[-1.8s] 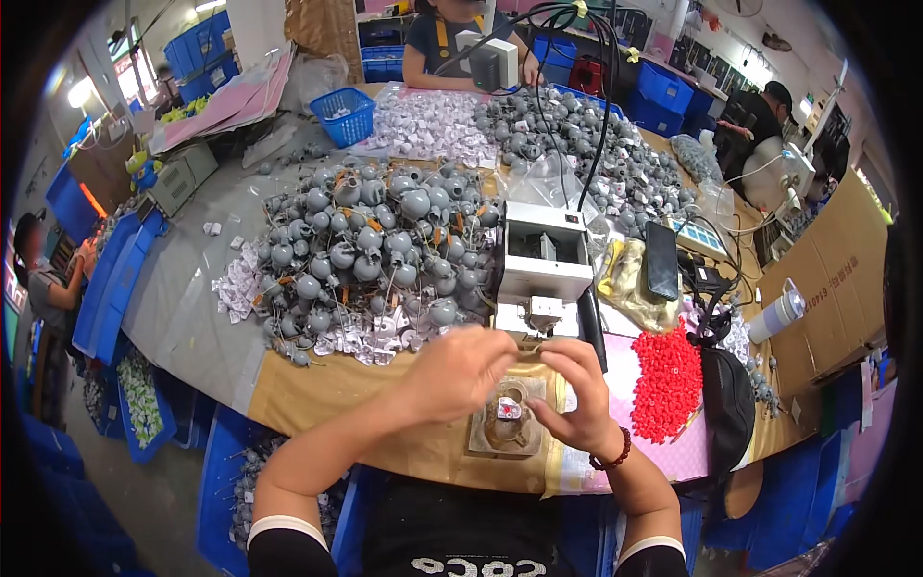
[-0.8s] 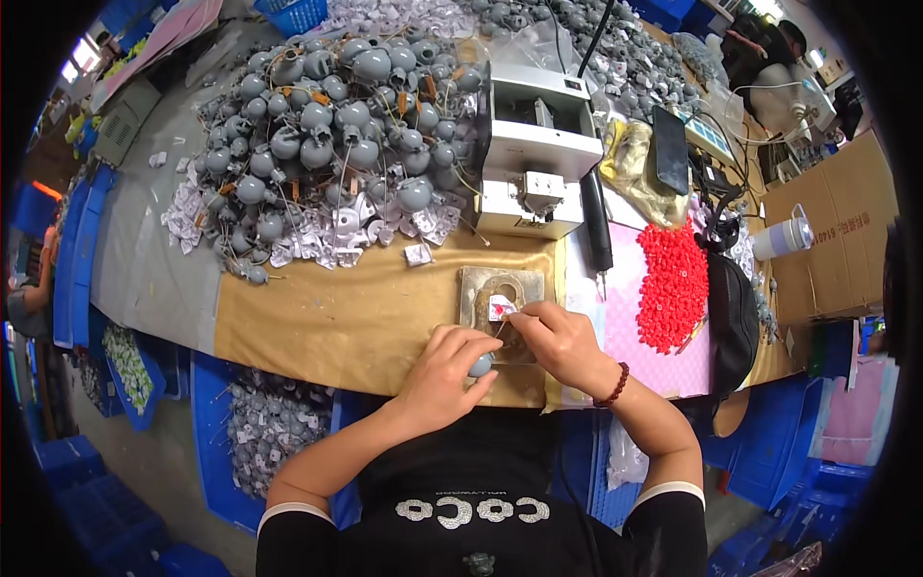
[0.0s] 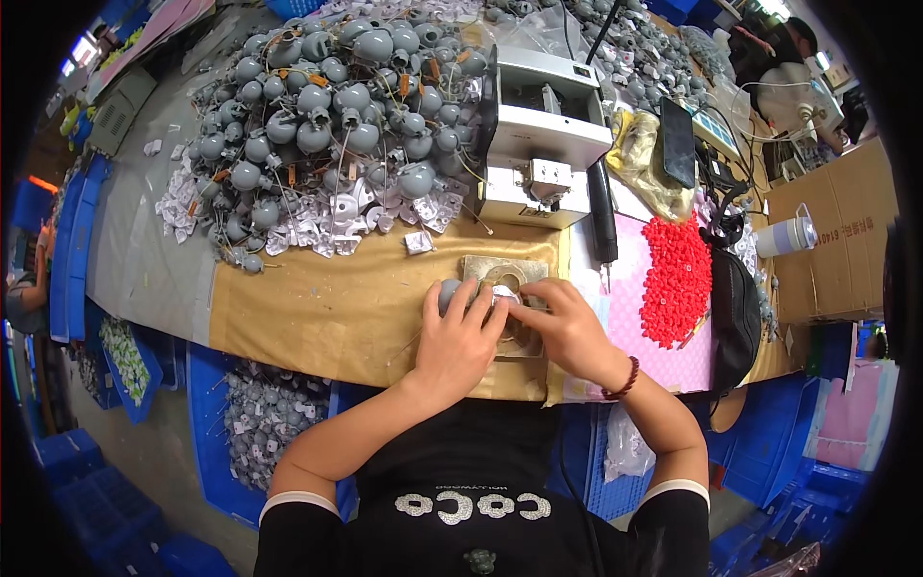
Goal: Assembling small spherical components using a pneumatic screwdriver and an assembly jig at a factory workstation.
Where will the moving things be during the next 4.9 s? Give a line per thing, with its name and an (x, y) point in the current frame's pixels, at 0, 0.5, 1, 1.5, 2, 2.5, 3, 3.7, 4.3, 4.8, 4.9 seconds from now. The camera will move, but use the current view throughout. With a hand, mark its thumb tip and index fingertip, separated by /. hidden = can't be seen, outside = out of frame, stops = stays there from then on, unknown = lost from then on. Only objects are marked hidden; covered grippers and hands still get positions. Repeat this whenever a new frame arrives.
black electric screwdriver: (601, 213) (601, 213) (601, 213) (601, 213) (595, 209) (672, 201) (708, 232) (625, 115) (625, 231) (620, 241) (621, 257)
grey wired ball component: (450, 296) (451, 292) (452, 292) (451, 288) (471, 293) (491, 298) (511, 303) (508, 297) (507, 288) hidden hidden
left hand: (484, 334)/(502, 301) (484, 330)/(502, 304) (483, 331)/(501, 306) (485, 327)/(494, 309) (508, 308)/(517, 275) (507, 309)/(508, 283) stops
right hand: (545, 325)/(520, 305) (563, 300)/(571, 282) (544, 290)/(537, 250) (506, 295)/(517, 267) (604, 197)/(615, 174) (655, 197)/(669, 171) (634, 233)/(677, 169) (556, 140)/(583, 89) (528, 265)/(571, 180) (517, 280)/(553, 189) (513, 290)/(547, 207)

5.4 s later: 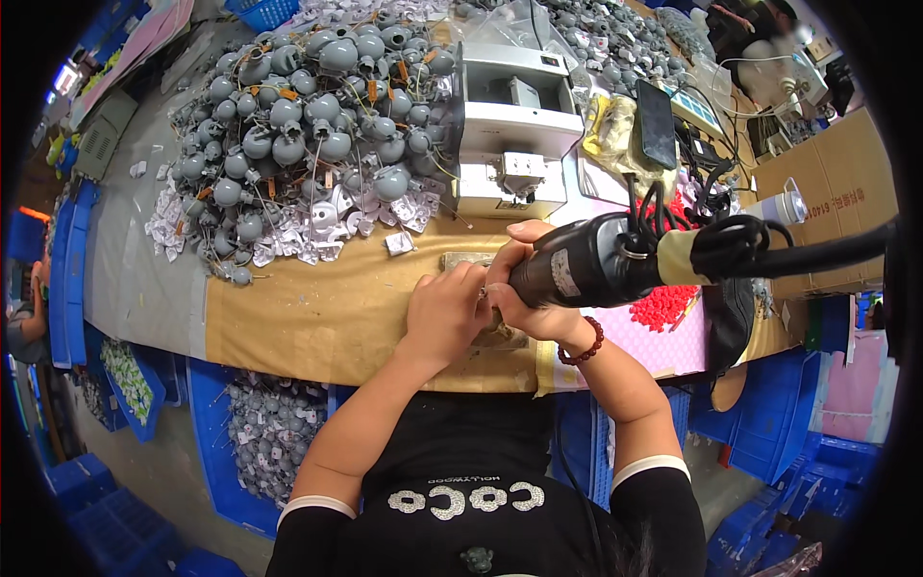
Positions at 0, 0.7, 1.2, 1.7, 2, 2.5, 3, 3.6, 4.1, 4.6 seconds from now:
black electric screwdriver: (580, 264) (582, 198) stops
square assembly jig: (483, 300) (483, 300) (483, 300) (483, 300) (487, 302) (485, 351) (464, 357) (631, 393) (473, 289) (471, 298)
small white plastic piece: (398, 242) (398, 242) (398, 242) (398, 242) (400, 242) (399, 271) (396, 267) (395, 267) (391, 269) (405, 284)
left hand: (486, 302)/(481, 284) (482, 310)/(486, 284) (485, 311)/(492, 285) (299, 335)/(297, 303) (393, 273)/(397, 245) (404, 291)/(393, 278) (402, 285)/(391, 274) (399, 285)/(389, 273) (401, 293)/(386, 279) (414, 303)/(397, 288)
right hand: (483, 295)/(492, 289) (563, 235)/(566, 214) (513, 240)/(513, 240) (494, 332)/(491, 296) (480, 386)/(487, 326) (501, 402)/(500, 380) (463, 408)/(476, 382) (642, 417)/(633, 399) (493, 341)/(486, 315) (472, 360)/(480, 318)

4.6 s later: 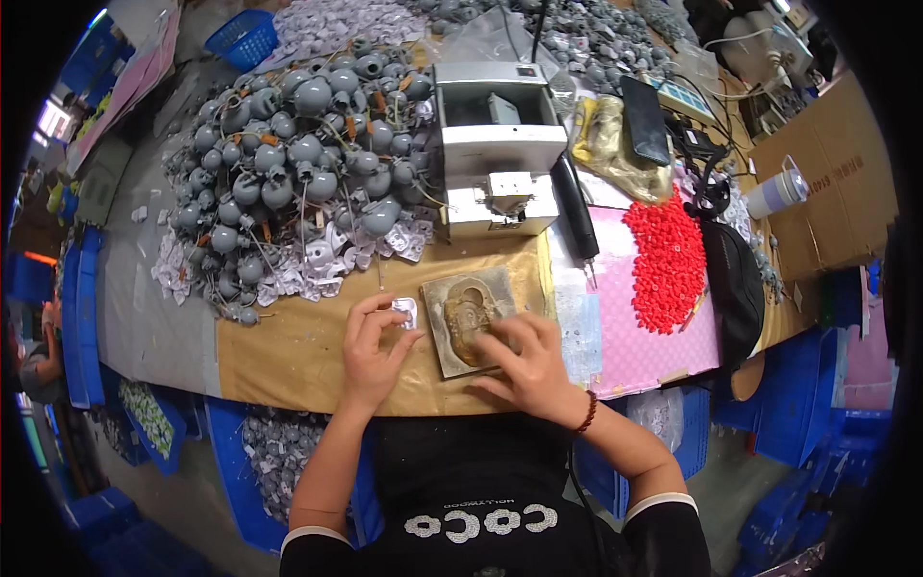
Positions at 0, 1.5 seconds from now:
small white plastic piece: (405, 313) (448, 313)
left hand: (416, 331)/(398, 317) (457, 328)/(444, 321)
right hand: (479, 382)/(482, 340) (617, 307)/(620, 298)

